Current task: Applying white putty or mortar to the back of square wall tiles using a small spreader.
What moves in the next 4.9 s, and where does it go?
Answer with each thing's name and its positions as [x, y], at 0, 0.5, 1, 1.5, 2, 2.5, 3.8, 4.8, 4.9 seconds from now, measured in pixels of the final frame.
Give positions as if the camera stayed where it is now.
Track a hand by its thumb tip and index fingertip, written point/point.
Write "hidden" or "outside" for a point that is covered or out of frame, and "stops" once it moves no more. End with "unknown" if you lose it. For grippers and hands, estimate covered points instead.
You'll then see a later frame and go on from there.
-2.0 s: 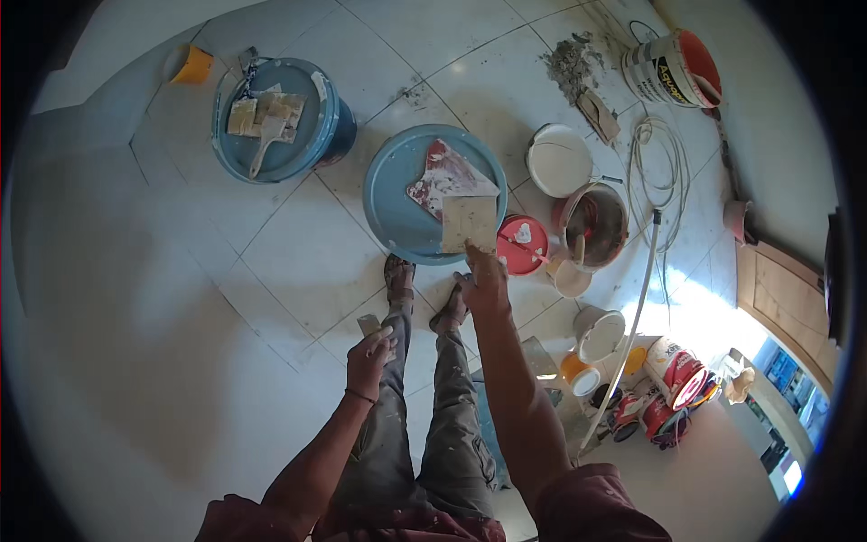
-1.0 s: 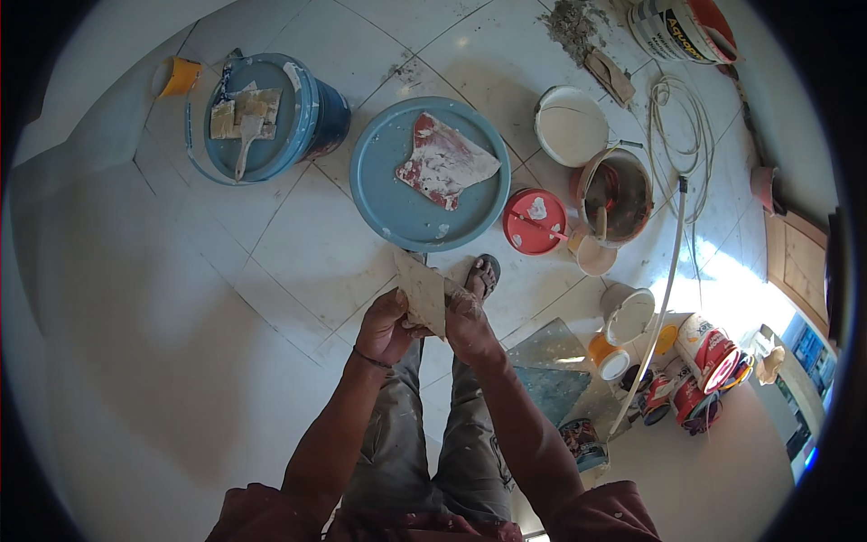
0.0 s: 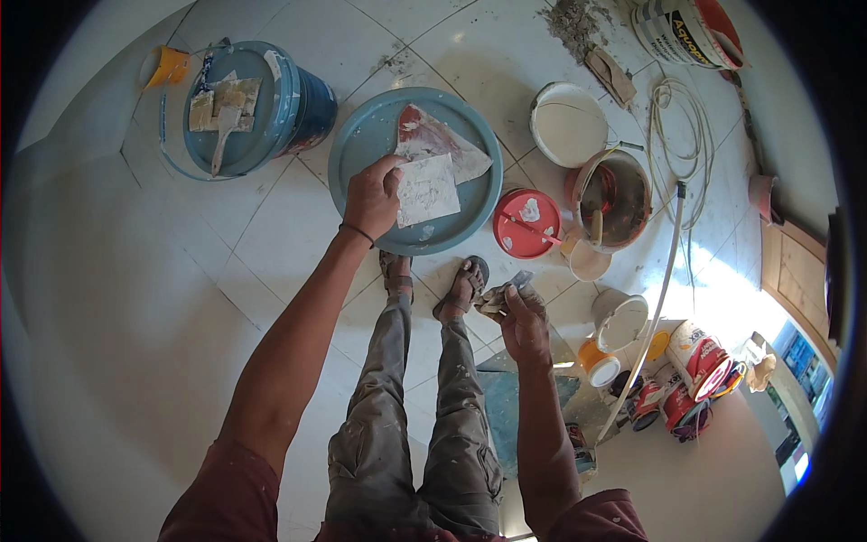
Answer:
square putty-coated tile: [425, 190] [455, 168] [414, 174] [414, 173] [414, 174] hidden [413, 173] stops
small putty spreader: [505, 291] [485, 255] [457, 234] [445, 221] [438, 214] [445, 179] [445, 157] [436, 156] [425, 152]
left hand: [398, 169]/[402, 159] [429, 187]/[432, 140] [385, 199]/[393, 145] [399, 171]/[346, 99] [394, 177]/[360, 95] unknown
right hand: [509, 289]/[499, 285] [483, 258]/[474, 259] [458, 237]/[454, 235] [445, 216]/[445, 225] [440, 211]/[434, 221] [445, 178]/[441, 186] [449, 160]/[457, 161] [433, 155]/[442, 153] [431, 152]/[439, 149]

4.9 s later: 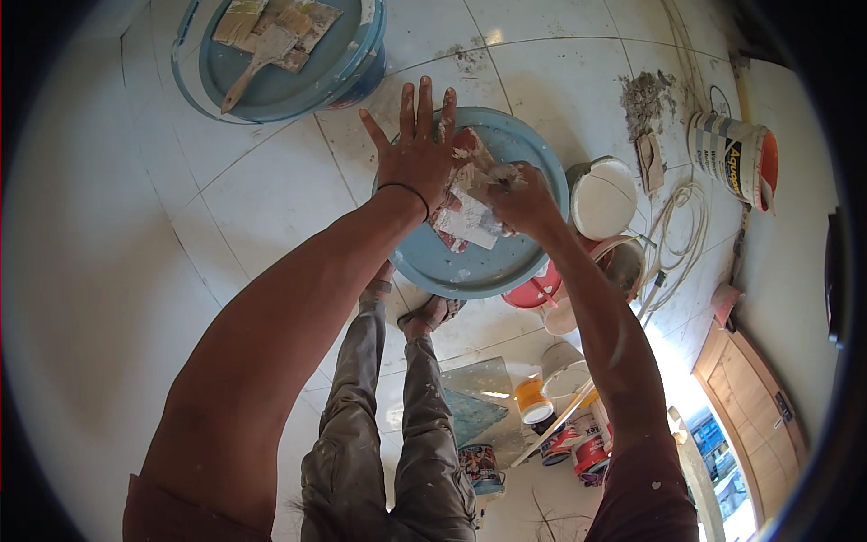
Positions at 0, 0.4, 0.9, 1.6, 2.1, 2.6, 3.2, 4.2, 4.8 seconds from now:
small putty spreader: [480, 184] [492, 201] [474, 198] [470, 218] [486, 236] [482, 241] [478, 232] [492, 228] [484, 229]
right hand: [490, 190]/[493, 187] [503, 202]/[500, 199] [476, 203]/[480, 201] [482, 222]/[481, 219] [495, 237]/[493, 236] [483, 242]/[480, 257] [487, 232]/[483, 246] [502, 228]/[499, 224] [490, 231]/[488, 230]

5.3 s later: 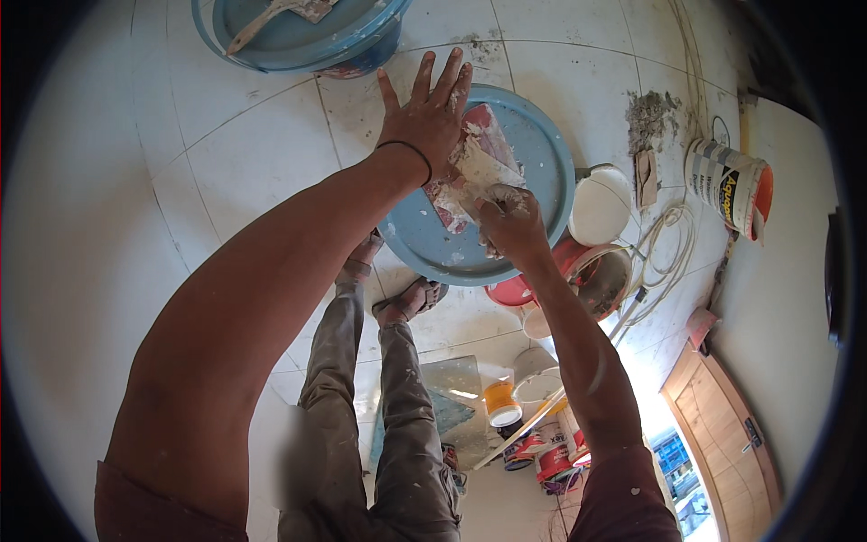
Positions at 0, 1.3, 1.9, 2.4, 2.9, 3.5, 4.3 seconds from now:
small putty spreader: [477, 202] [471, 221] [468, 215] [455, 205] [468, 215] [470, 210] [467, 223]
right hand: [485, 201]/[481, 212] [479, 218]/[473, 233] [470, 216]/[469, 222] [464, 209]/[466, 208] [473, 211]/[471, 218] [478, 210]/[473, 220] [468, 216]/[458, 226]

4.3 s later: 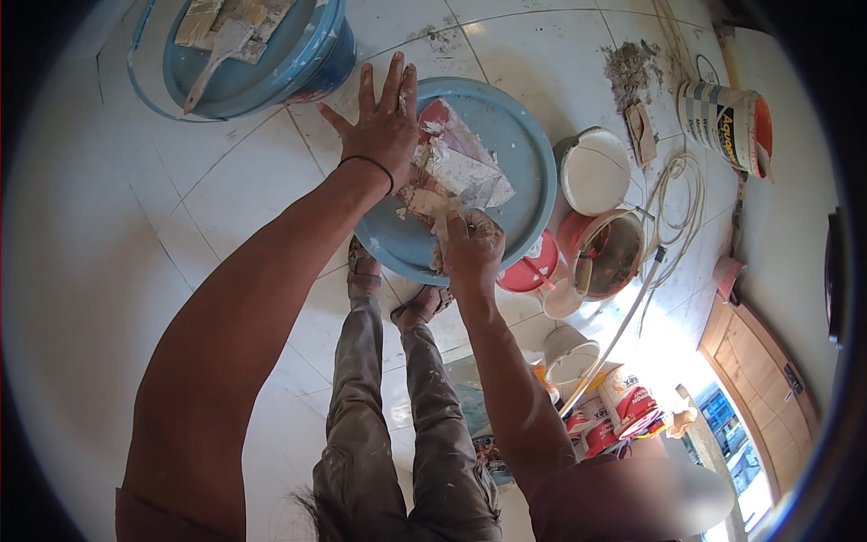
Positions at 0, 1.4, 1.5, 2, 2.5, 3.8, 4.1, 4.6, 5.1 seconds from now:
square putty-coated tile: [452, 183] [448, 187] [437, 187] [447, 178] [438, 178] [442, 173] [444, 170] [447, 163] [445, 162]
small putty spreader: [450, 221] [429, 204] [415, 216] [434, 178] [431, 190] [435, 174] [435, 187] [428, 160] [430, 175]
left hand: [407, 139]/[403, 68] [399, 177]/[397, 72] [393, 175]/[393, 73] [392, 160]/[397, 74] [397, 155]/[394, 73] [390, 158]/[391, 76] [394, 158]/[395, 76] stops
right hand: [449, 213]/[442, 226] [436, 203]/[424, 206] [429, 210]/[417, 213] [441, 180]/[438, 181] [439, 180]/[437, 181] [444, 172]/[445, 175] [443, 180]/[441, 183] [437, 158]/[435, 162] [438, 171]/[439, 178]

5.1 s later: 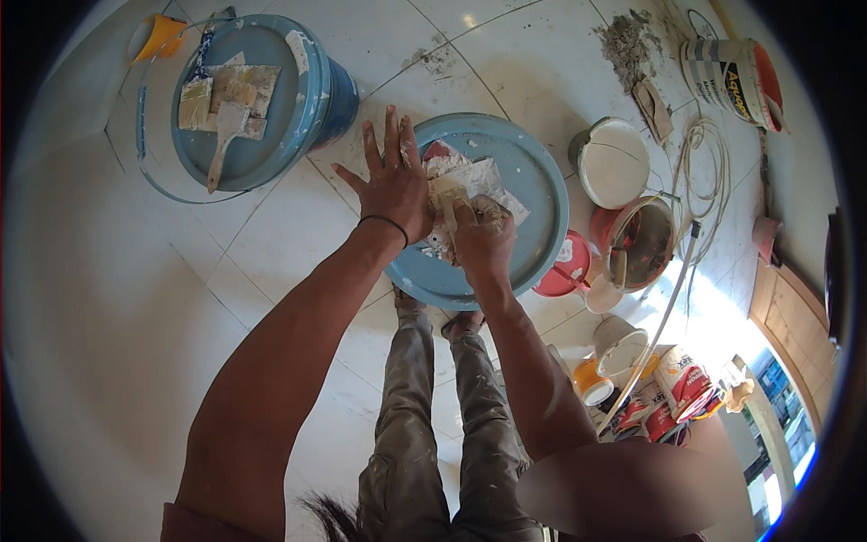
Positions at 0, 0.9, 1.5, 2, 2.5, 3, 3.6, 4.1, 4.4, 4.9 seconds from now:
square putty-coated tile: [466, 195] [473, 194] [466, 201] [478, 207] [470, 189] [466, 193] [448, 202] [451, 200] [449, 199] [458, 193]
small putty spreader: [455, 209] [463, 208] [474, 185] [451, 174] [524, 195] [492, 247] [468, 232] [487, 209] [477, 201] [465, 200]
left hand: [423, 203]/[398, 122] [430, 205]/[404, 121] [437, 213]/[404, 124] [439, 213]/[408, 123] [440, 212]/[407, 122] [454, 211]/[396, 117] [434, 215]/[387, 120] [435, 217]/[392, 122] [441, 217]/[395, 124] [447, 212]/[397, 126]
right hand: [462, 205]/[464, 209] [466, 199]/[465, 204] [475, 181]/[481, 179] [452, 182]/[452, 176] [519, 191]/[523, 191] [494, 242]/[483, 237] [481, 226]/[466, 224] [492, 216]/[479, 217] [488, 198]/[486, 199] [471, 188]/[467, 194]

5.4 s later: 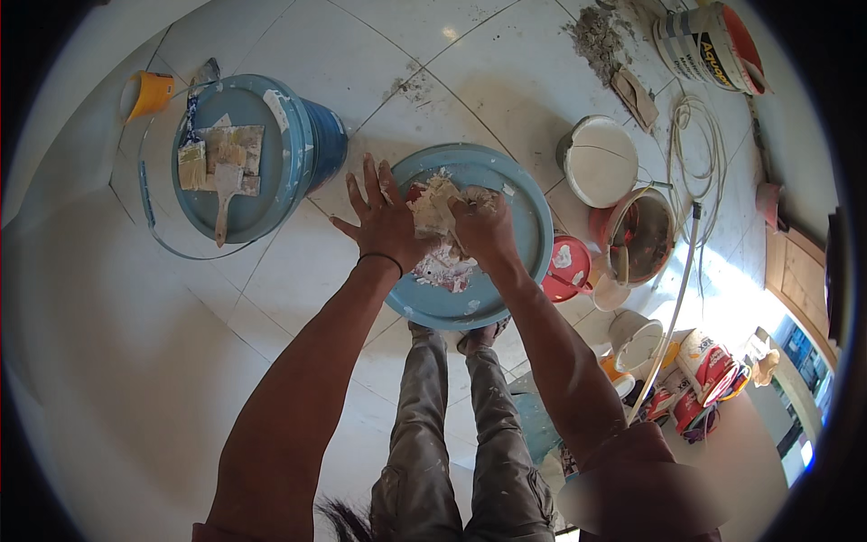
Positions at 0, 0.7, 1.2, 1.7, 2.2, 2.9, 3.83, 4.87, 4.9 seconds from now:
square putty-coated tile: [452, 224] [459, 226] [451, 223] [444, 237] [436, 255] [427, 268] [441, 254] stops
small putty spreader: [448, 206] [461, 196] [469, 189] [536, 380] [541, 382] [526, 369] [469, 294] [471, 286] [469, 286]
left hand: [433, 241]/[375, 165] [437, 240]/[377, 164] [433, 236]/[375, 155] [429, 241]/[467, 196] [421, 271]/[438, 273] [417, 286]/[390, 255] [427, 304]/[438, 267] [421, 297]/[441, 269] [420, 298]/[440, 270]
right hand: [455, 205]/[463, 203] [456, 195]/[462, 187] [473, 190]/[484, 203] [541, 376]/[540, 385] [545, 384]/[543, 391] [530, 371]/[526, 376] [470, 297]/[464, 309] [478, 270]/[471, 282] [477, 276]/[468, 288]

